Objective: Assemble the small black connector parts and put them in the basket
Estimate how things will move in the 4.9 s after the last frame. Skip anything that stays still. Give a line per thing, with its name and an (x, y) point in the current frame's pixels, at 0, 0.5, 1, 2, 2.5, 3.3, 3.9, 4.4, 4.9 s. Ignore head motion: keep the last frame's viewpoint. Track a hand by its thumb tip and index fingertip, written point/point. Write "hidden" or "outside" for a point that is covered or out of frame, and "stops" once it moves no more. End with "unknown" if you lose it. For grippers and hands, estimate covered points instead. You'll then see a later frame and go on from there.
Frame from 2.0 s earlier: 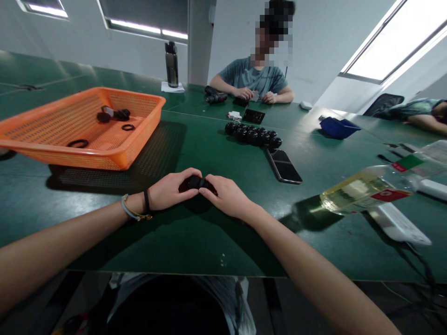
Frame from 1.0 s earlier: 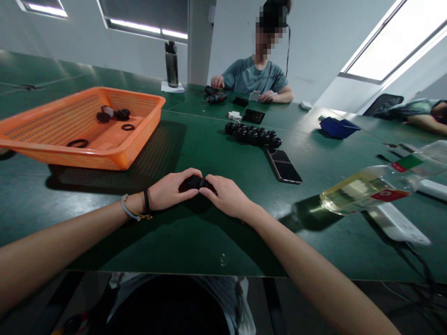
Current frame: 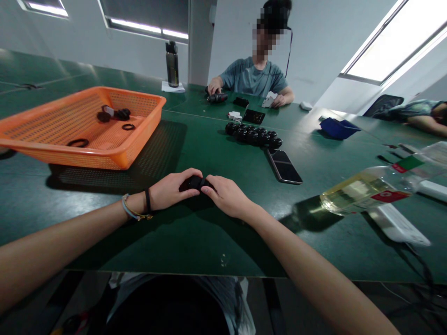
right hand: (200, 187)/(206, 191) (200, 191)/(206, 192) (201, 190)/(206, 191) (202, 190)/(203, 181) (202, 189)/(203, 181) (204, 188)/(203, 178) (204, 187)/(203, 179) (202, 186)/(203, 181) (205, 189)/(203, 178)

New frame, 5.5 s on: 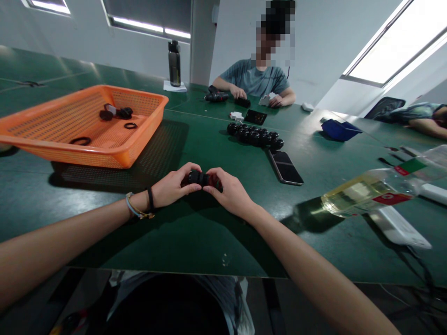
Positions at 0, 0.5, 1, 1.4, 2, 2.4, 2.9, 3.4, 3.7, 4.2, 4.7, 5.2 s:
left hand: (201, 186)/(200, 175) (200, 186)/(200, 175) (201, 186)/(200, 175) (201, 186)/(201, 175) (201, 187)/(201, 175) (201, 187)/(201, 175) (201, 187)/(201, 175) (201, 189)/(200, 176) (203, 193)/(199, 180) (203, 188)/(197, 180) (203, 183)/(199, 186) (206, 185)/(200, 177)
right hand: (204, 188)/(205, 180) (205, 189)/(204, 177) (205, 188)/(204, 179) (204, 187)/(204, 179) (205, 189)/(204, 177) (205, 188)/(204, 179) (204, 188)/(204, 179) (203, 187)/(204, 183) (204, 186)/(207, 190) (202, 190)/(201, 172) stops

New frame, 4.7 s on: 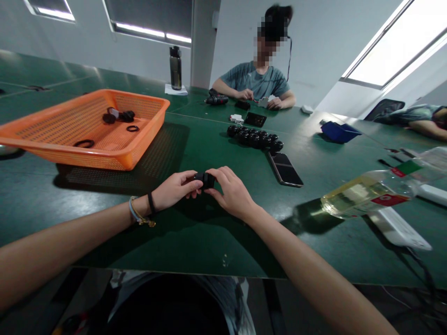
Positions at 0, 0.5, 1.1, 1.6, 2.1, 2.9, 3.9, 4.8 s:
left hand: (204, 184)/(200, 187) (207, 187)/(201, 179) (205, 182)/(203, 183) (208, 184)/(205, 178) (209, 183)/(203, 180) (208, 183)/(204, 182) (207, 180)/(202, 186) (205, 176)/(203, 187)

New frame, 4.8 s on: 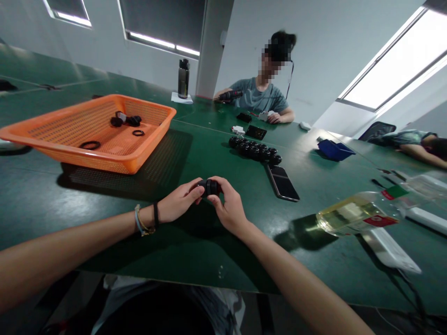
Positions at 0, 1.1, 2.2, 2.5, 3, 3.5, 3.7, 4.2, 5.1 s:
small black cylindrical connector: (209, 187) (208, 186) (207, 187) (208, 185) (209, 186) (208, 188) (207, 190) (201, 192) (233, 142)
left hand: (208, 186)/(204, 196) (213, 192)/(205, 189) (212, 196)/(204, 190) (208, 187)/(203, 192) (207, 187)/(202, 196) (210, 194)/(205, 192) (210, 197)/(204, 191) (201, 195)/(195, 191) (166, 125)/(160, 124)
right hand: (208, 194)/(206, 183) (212, 186)/(206, 186) (209, 190)/(205, 188) (207, 189)/(207, 184) (208, 193)/(206, 183) (209, 192)/(207, 185) (208, 191)/(204, 190) (200, 199)/(197, 179) (228, 144)/(234, 143)

